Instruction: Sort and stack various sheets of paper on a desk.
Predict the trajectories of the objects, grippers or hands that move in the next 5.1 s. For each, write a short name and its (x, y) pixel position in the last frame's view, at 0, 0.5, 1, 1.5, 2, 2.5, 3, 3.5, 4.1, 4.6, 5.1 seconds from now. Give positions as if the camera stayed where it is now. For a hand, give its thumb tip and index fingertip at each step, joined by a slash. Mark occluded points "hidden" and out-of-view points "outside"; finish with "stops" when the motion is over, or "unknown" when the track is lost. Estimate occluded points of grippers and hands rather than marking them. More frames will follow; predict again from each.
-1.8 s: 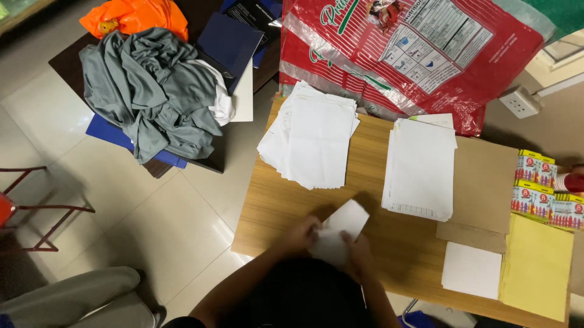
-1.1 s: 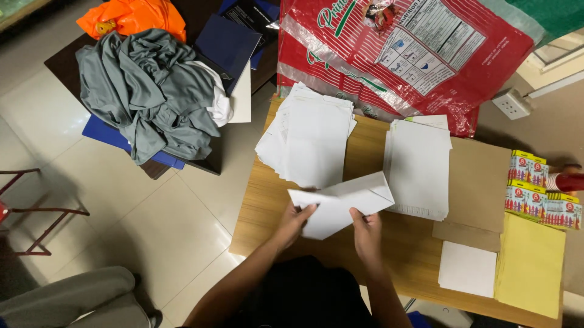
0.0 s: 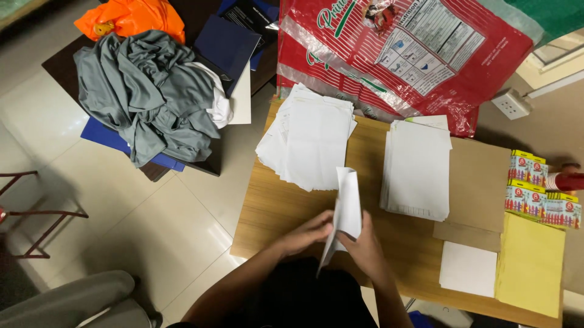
creased white stapled paper: (345, 214) (339, 207) (352, 191) (327, 216) (313, 197) (318, 229) (316, 229) (319, 224) (305, 199) (309, 231) (249, 203)
left hand: (329, 223)/(343, 216) (313, 205)/(324, 197) (291, 199)/(293, 188) (281, 184)/(279, 187) (261, 172)/(264, 184) (315, 217)/(315, 217) (265, 178)/(271, 178) (267, 174)/(271, 190) (243, 169)/(243, 178) (270, 206)/(262, 182) (236, 212)/(239, 214)
right hand: (338, 230)/(353, 210) (350, 221)/(360, 200) (409, 208)/(418, 201) (389, 218)/(389, 212) (414, 207)/(410, 211) (331, 234)/(338, 207) (367, 225)/(376, 218) (383, 207)/(381, 206) (357, 209)/(361, 214) (344, 207)/(349, 202) (338, 175)/(343, 173)

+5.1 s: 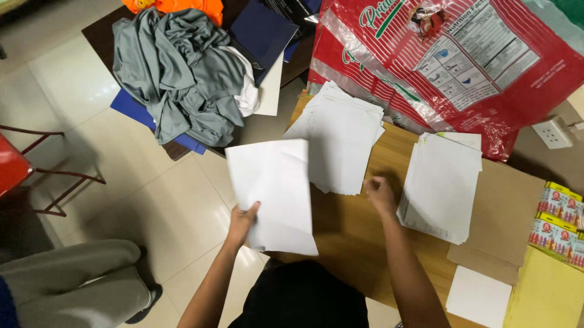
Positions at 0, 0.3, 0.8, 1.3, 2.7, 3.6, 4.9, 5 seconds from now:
creased white stapled paper: (272, 196) (249, 200) (260, 198) (286, 193) hidden hidden hidden hidden
white paper sheet: (342, 146) (341, 144) (349, 166) (334, 188) (283, 214) hidden hidden hidden
white paper sheet: hidden hidden (348, 115) (348, 115) (347, 146) (288, 210) stops
white paper sheet topping a bundle: hidden hidden hidden hidden hidden (346, 144) (364, 184) (368, 185)
left hand: (258, 203)/(260, 205) (237, 212)/(238, 209) (245, 207)/(247, 205) (284, 192)/(286, 188) (258, 223)/(257, 220) (262, 227)/(259, 209) (264, 227)/(258, 218) (263, 226)/(258, 218)
right hand: (364, 180)/(368, 179) (352, 185)/(355, 187) (370, 212)/(368, 205) (354, 232)/(353, 224) (366, 191)/(367, 190) (323, 238)/(319, 231) (364, 227)/(363, 223) (356, 229)/(357, 220)

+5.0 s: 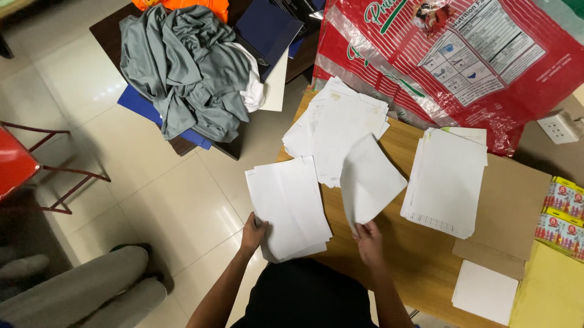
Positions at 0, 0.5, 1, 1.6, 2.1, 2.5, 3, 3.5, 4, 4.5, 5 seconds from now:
white paper sheet topping a bundle: (370, 180) (290, 208) (280, 212) (283, 215) (283, 215) (282, 215) (282, 214) (281, 214) (281, 216) (281, 216) (298, 208)
yellow-stained white paper sheets: (349, 128) (349, 128) (349, 128) (349, 128) (343, 133) (342, 129) (333, 131) (333, 129) (334, 132) (346, 134) (347, 130)
left hand: (267, 221)/(261, 213) (273, 218)/(262, 216) (257, 224)/(249, 213) (259, 226)/(254, 217) (259, 226)/(254, 216) (258, 226)/(252, 214) (257, 224)/(252, 215) (257, 223)/(249, 213) (256, 226)/(250, 218) (256, 225)/(251, 216) (268, 214)/(265, 197)
right hand: (359, 224)/(360, 215) (323, 229)/(323, 223) (345, 195)/(350, 188) (354, 175)/(364, 171) (337, 181)/(339, 160) (349, 168)/(345, 165) (358, 167)/(354, 165) (350, 149)/(365, 137) (349, 145)/(358, 140) (353, 151)/(364, 152) (335, 205)/(329, 202)

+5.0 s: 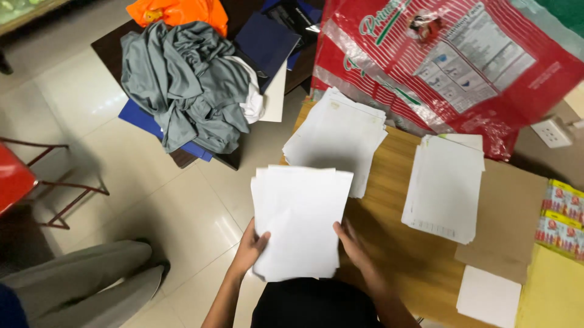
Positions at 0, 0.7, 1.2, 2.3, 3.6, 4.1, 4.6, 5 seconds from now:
white paper sheet topping a bundle: (299, 223) (385, 263) (406, 258) (438, 184) (456, 188) stops
left hand: (270, 231)/(266, 214) (368, 242)/(372, 231) (388, 249)/(389, 240) (416, 183)/(400, 169) (333, 242)/(327, 236) (310, 221)/(301, 224) (312, 230)/(305, 230) (310, 217)/(304, 216)
right hand: (336, 219)/(330, 215) (404, 271)/(405, 265) (420, 270)/(419, 265) (451, 208)/(466, 196) (356, 253)/(364, 255) (334, 247)/(340, 247) (335, 241)/(336, 240) (330, 233)/(329, 232)

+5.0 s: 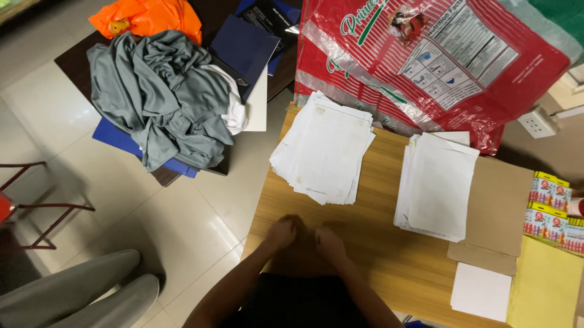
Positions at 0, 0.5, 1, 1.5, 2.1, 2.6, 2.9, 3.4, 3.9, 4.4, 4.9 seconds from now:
yellow-stained white paper sheets: (333, 149) (333, 149) (333, 149) (342, 148) (346, 149) (348, 153) (351, 169) (339, 173) (345, 179) (340, 182) (350, 190)
left hand: (298, 224)/(292, 223) (299, 204)/(296, 200) (314, 167)/(300, 144) (311, 168)/(308, 153) (311, 164)/(312, 155) (315, 172)/(313, 160) (315, 190)/(323, 173) (313, 189)/(312, 184) (314, 187)/(317, 194) (315, 193)/(317, 199) (319, 186)/(311, 187)
right hand: (319, 239)/(318, 239) (320, 246)/(319, 243) (325, 257)/(325, 251) (330, 240)/(331, 235) (331, 244)/(330, 239) (332, 245)/(332, 240) (346, 230)/(348, 227) (358, 207)/(365, 203) (363, 216)/(359, 219) (349, 222)/(345, 224) (357, 226)/(361, 219)

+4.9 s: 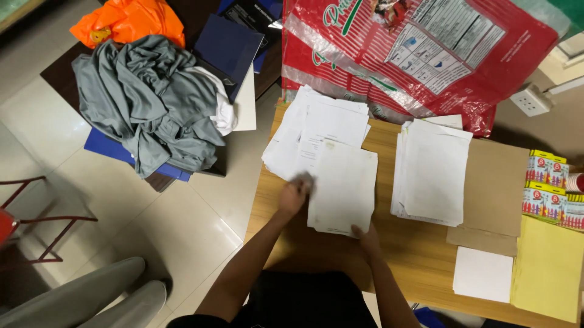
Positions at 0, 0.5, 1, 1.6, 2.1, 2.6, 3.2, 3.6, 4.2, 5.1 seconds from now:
yellow-stained white paper sheets: (343, 188) (341, 181) (348, 185) (362, 193) (384, 193) (363, 183) (336, 230) (340, 240) (342, 249) (336, 218)
white paper with printed text: (327, 130) (325, 125) (329, 125) (327, 141) (315, 140) (316, 148) stops
left hand: (311, 187)/(304, 189) (306, 178)/(292, 165) (310, 169)/(304, 162) (308, 187)/(314, 168) (316, 183)/(319, 168) (318, 178)/(326, 176) (303, 228)/(304, 217) (311, 232)/(310, 224) (311, 235)/(306, 229) (306, 237)/(307, 223)
right hand: (353, 224)/(357, 216) (351, 217)/(355, 208) (358, 221)/(363, 212) (365, 229)/(370, 221) (378, 237)/(389, 228) (365, 229)/(369, 221) (352, 234)/(351, 230) (359, 246)/(358, 240) (353, 246)/(350, 241) (343, 255)/(344, 255)

